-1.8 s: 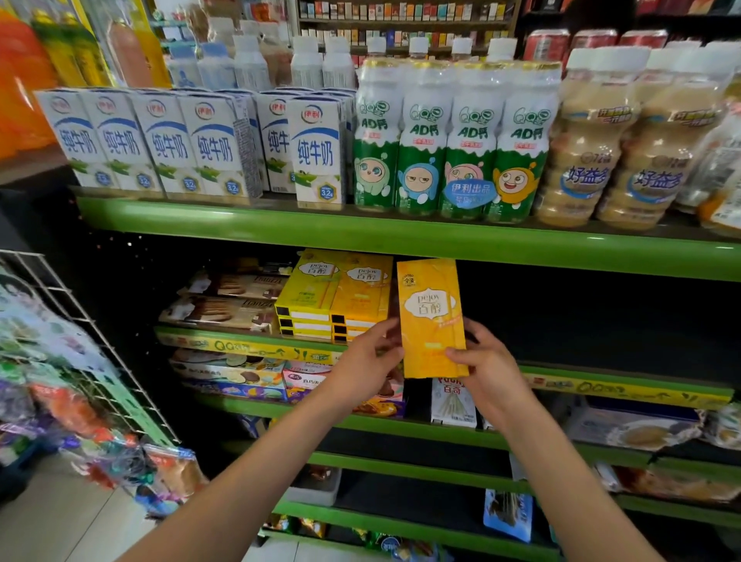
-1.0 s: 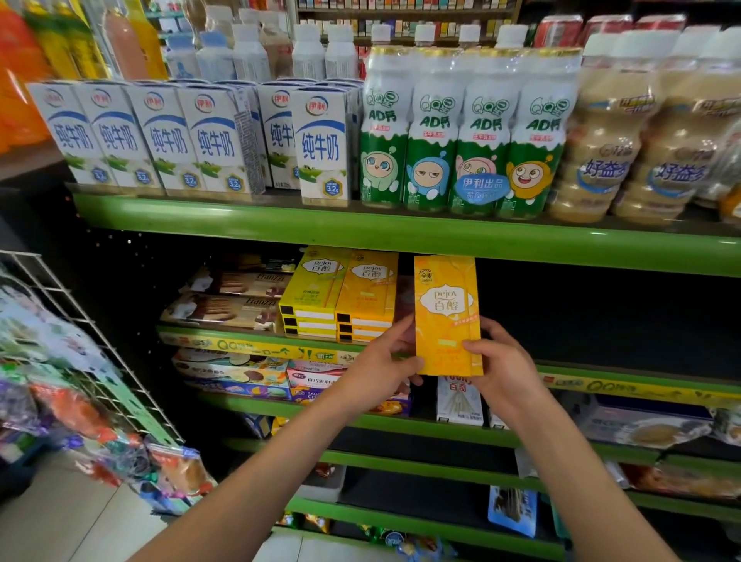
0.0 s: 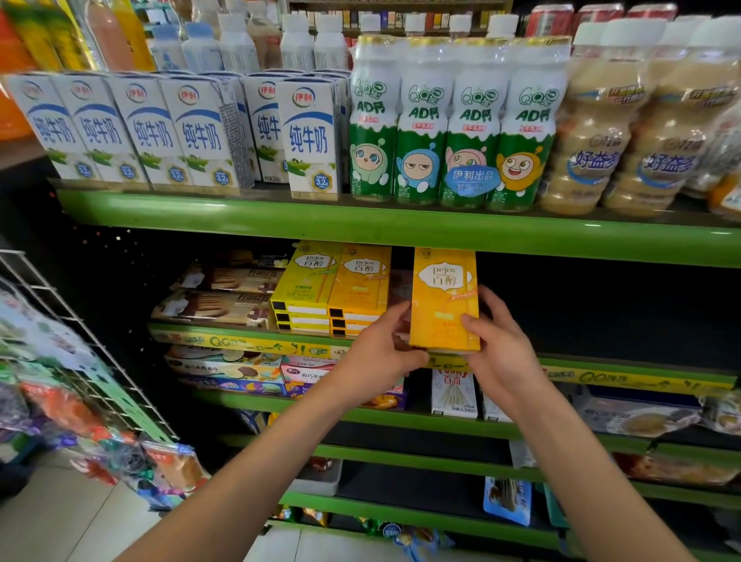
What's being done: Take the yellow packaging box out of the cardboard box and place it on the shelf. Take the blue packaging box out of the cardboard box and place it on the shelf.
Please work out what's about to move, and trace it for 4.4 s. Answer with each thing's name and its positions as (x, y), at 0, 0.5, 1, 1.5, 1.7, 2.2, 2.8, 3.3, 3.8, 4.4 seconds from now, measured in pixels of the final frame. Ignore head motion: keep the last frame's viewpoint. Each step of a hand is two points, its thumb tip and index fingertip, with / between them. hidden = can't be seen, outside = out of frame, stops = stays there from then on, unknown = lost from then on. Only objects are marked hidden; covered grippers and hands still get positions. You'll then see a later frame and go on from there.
yellow Pejoy biscuit box: (445, 299) (367, 270) (359, 274) (361, 275) (360, 274) (356, 273) hidden hidden hidden hidden
left hand: (428, 353)/(426, 300) (346, 290)/(342, 266) (340, 303)/(339, 261) (343, 304)/(344, 269) (344, 304)/(345, 269) (337, 308)/(338, 291) (700, 476)/(728, 475) outside outside outside
right hand: (460, 316)/(469, 289) (373, 303)/(392, 248) (370, 314)/(380, 268) (373, 315)/(383, 273) (374, 314)/(383, 272) (386, 325)/(392, 298) (704, 492)/(721, 485) outside outside outside

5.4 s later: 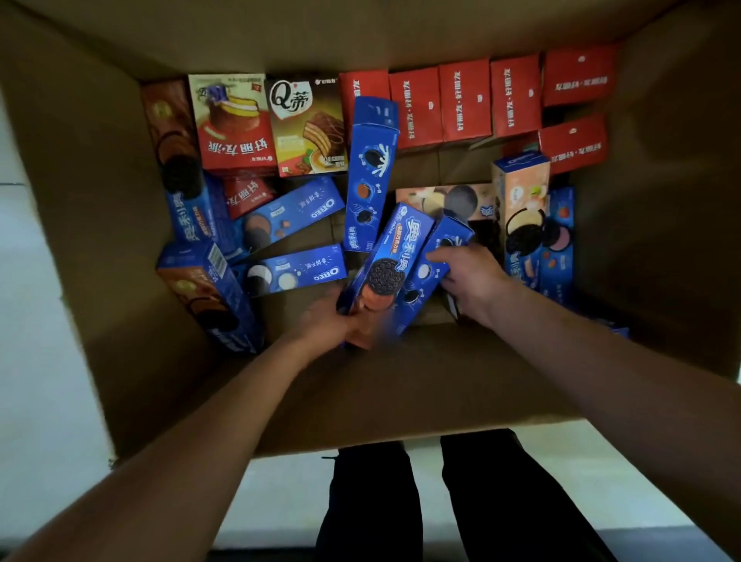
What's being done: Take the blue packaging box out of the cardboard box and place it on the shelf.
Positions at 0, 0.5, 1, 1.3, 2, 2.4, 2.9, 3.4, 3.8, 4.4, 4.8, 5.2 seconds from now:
blue chocolate Oreo box: (208, 295) (208, 295) (209, 283) (217, 279) (334, 193) (298, 249) (152, 193) (199, 191) (191, 240) hidden hidden hidden
blue chocolate Oreo box: (388, 273) (382, 284) (375, 274) (415, 282) (407, 184) (367, 204) (189, 177) (207, 202) (198, 234) hidden hidden hidden
blue Oreo box: (369, 174) (369, 174) (369, 174) (369, 174) (369, 174) (336, 211) (190, 196) hidden hidden hidden hidden hidden
blue chocolate Oreo box: (182, 162) (182, 162) (182, 162) (182, 162) (182, 162) (182, 162) (168, 160) (153, 157) (17, 171) hidden hidden hidden
left hand: (380, 315)/(364, 287) (366, 269)/(384, 294) (268, 293)/(260, 314) (260, 301)/(208, 318) (354, 224)/(350, 194) (330, 269)/(315, 228) (63, 154)/(135, 170) (130, 164)/(201, 178) (141, 210)/(208, 217) unknown
right hand: (424, 257)/(427, 249) (392, 274)/(380, 303) (350, 272)/(399, 277) (414, 293)/(429, 284) (396, 210)/(384, 184) (382, 210)/(367, 194) (222, 138)/(204, 163) (219, 170)/(206, 188) (205, 213)/(206, 227) unknown

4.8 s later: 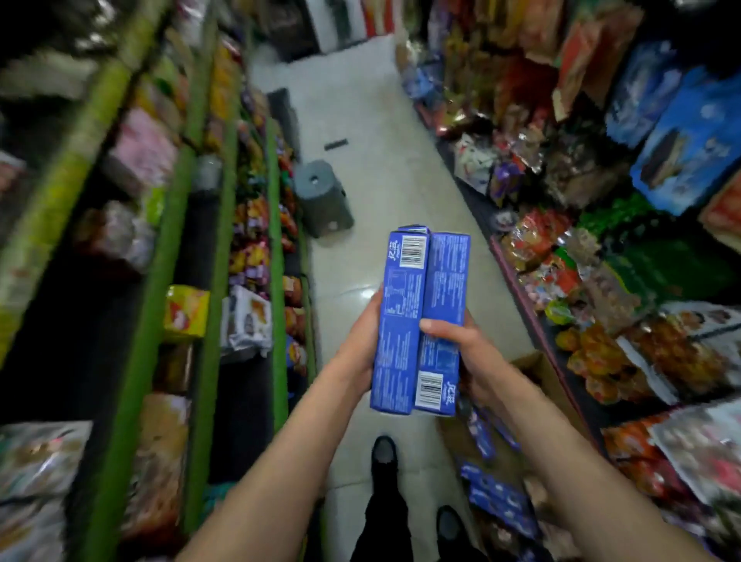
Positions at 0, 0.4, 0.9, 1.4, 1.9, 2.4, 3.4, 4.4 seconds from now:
blue chocolate Oreo box: (401, 322) (68, 450) hidden hidden outside outside hidden hidden
blue chocolate Oreo box: (443, 324) (154, 399) hidden hidden hidden outside outside outside
blue chocolate Oreo box: (413, 229) (345, 345) outside hidden hidden hidden hidden hidden
left hand: (398, 288)/(429, 305) outside/(143, 352) unknown
right hand: (416, 329)/(417, 306) (30, 510)/(76, 398) unknown

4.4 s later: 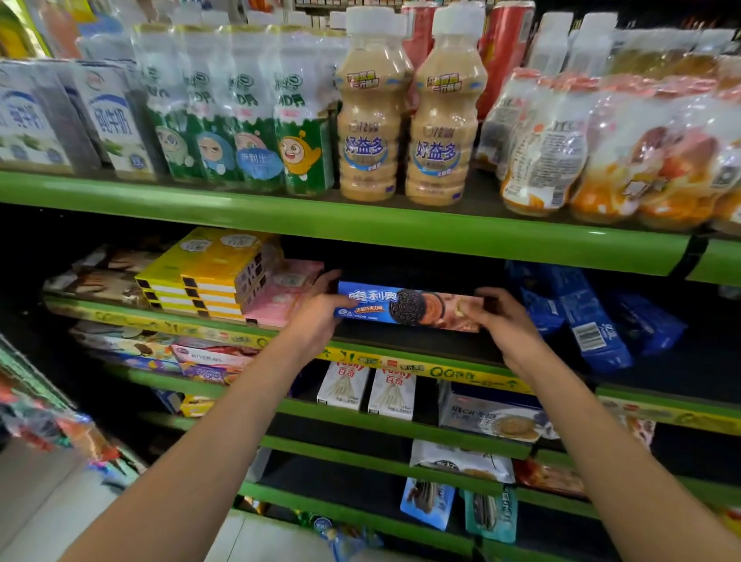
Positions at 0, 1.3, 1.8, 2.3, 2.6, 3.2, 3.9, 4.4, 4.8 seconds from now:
left hand: (355, 306)/(350, 274) (344, 288)/(351, 274) (344, 290)/(352, 276) (345, 290)/(351, 276) (346, 290)/(349, 285) (354, 314)/(362, 289) (356, 330)/(359, 288) stops
right hand: (460, 303)/(471, 291) (468, 297)/(473, 289) (469, 294)/(467, 294) (471, 294)/(466, 294) (463, 305)/(465, 295) (467, 300)/(467, 285) (468, 334)/(482, 288) stops

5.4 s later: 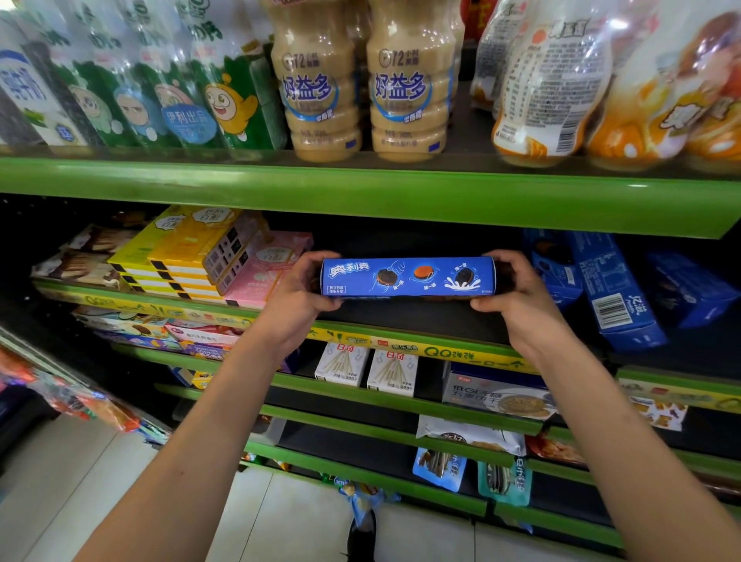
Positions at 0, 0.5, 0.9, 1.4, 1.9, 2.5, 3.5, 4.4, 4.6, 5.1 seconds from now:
blue chocolate Oreo box: (408, 277) (410, 270) (411, 290) (373, 297) (357, 299) (348, 300) (357, 304) stops
blue chocolate Oreo box: (611, 291) (611, 291) (611, 291) (611, 291) (611, 291) (611, 291) (520, 287) (353, 255) (342, 260) (330, 259)
left hand: (340, 309)/(341, 262) (337, 277)/(339, 256) (349, 286)/(353, 249) (350, 319)/(363, 286) (337, 319)/(347, 290) (432, 287)/(440, 275) (445, 217)/(447, 221) (278, 259)/(282, 219) (278, 261)/(277, 216) (275, 253)/(278, 211)
right hand: (469, 310)/(481, 258) (471, 281)/(482, 250) (471, 304)/(472, 257) (432, 326)/(440, 287) (430, 321)/(423, 289) (541, 306)/(541, 282) (554, 356)/(582, 298) (432, 280)/(444, 230) (418, 290)/(439, 234) (420, 276)/(446, 228)

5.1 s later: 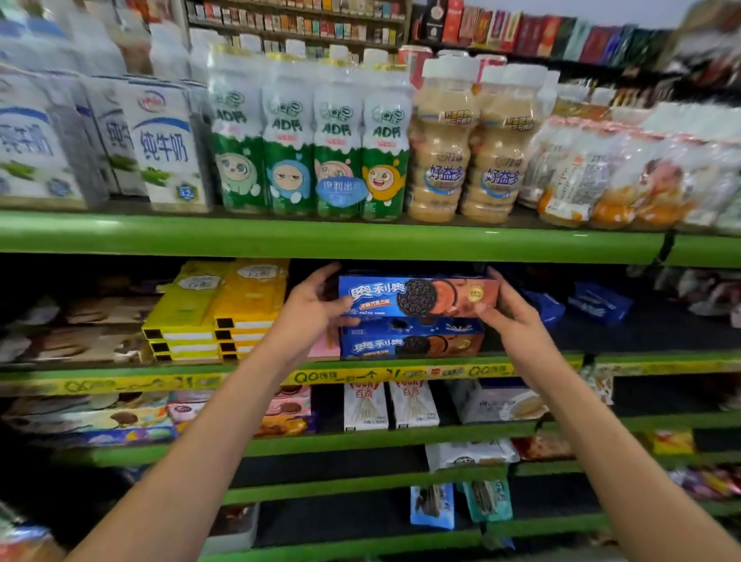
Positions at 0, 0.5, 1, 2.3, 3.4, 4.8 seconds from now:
left hand: (349, 299)/(341, 263) (354, 292)/(344, 265) (365, 298)/(360, 269) (357, 316)/(347, 275) (361, 328)/(346, 284) (354, 330)/(350, 288)
right hand: (475, 305)/(486, 268) (474, 294)/(474, 275) (474, 309)/(464, 292) (474, 319)/(461, 290) (470, 322)/(472, 283) (470, 328)/(472, 287)

